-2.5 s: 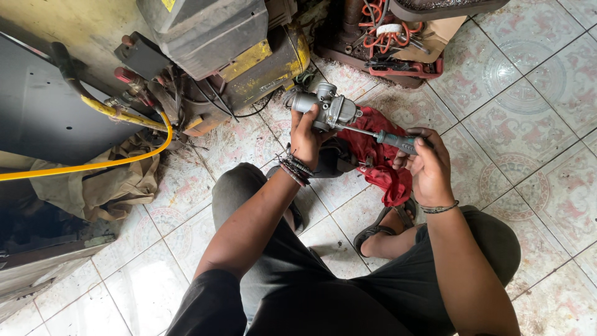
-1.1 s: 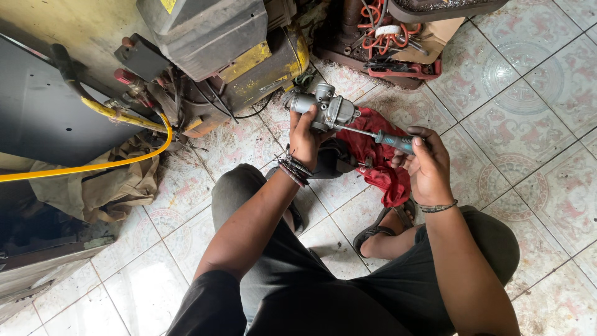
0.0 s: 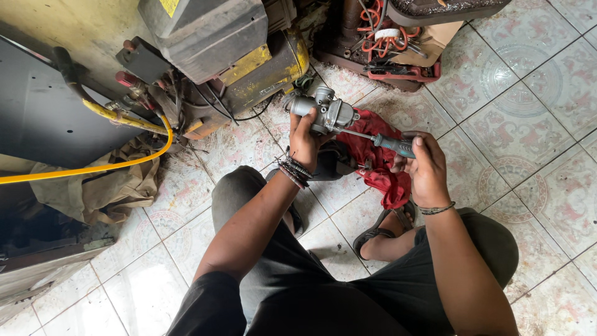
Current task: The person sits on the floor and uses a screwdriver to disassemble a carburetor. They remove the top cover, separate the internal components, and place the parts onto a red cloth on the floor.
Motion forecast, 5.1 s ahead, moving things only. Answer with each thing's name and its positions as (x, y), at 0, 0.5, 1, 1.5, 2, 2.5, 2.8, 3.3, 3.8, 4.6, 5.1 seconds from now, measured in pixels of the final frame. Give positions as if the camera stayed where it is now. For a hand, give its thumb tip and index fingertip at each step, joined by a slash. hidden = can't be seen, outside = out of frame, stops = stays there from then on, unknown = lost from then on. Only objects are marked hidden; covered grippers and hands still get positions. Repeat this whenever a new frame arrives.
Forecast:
right hand: (420, 137)/(407, 134) (414, 140)/(405, 133) (411, 141)/(407, 132) (415, 139)/(404, 133) (420, 139)/(405, 134) (414, 140)/(408, 132) (419, 140)/(406, 132) (415, 141)/(407, 132) (420, 143)/(410, 130) (413, 147)/(410, 128) (410, 150)/(408, 131)

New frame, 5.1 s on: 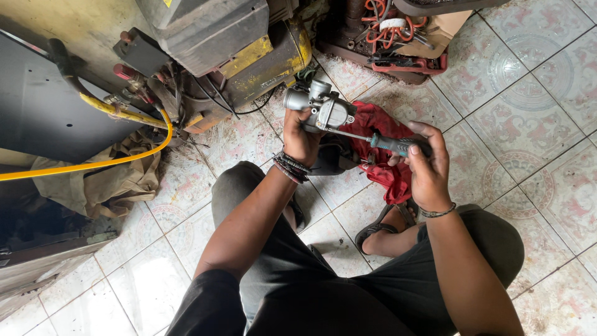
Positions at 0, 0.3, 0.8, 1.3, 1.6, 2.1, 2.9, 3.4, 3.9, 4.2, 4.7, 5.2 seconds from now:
right hand: (414, 146)/(412, 126) (418, 141)/(410, 124) (412, 142)/(414, 119) (422, 135)/(404, 128) (414, 139)/(410, 126) (419, 135)/(407, 132) (414, 137)/(407, 129) (416, 136)/(403, 130) (407, 140)/(408, 126) (419, 135)/(406, 129) (410, 140)/(407, 127) (410, 138)/(407, 126)

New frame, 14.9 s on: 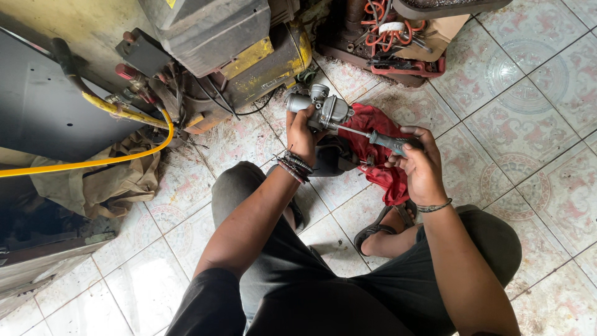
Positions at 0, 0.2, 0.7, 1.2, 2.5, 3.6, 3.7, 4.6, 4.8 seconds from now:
right hand: (405, 144)/(404, 129) (416, 135)/(401, 131) (410, 141)/(410, 127) (411, 139)/(405, 131) (417, 136)/(404, 132) (410, 138)/(407, 129) (406, 143)/(408, 127) (407, 144)/(411, 126) (413, 140)/(411, 128)

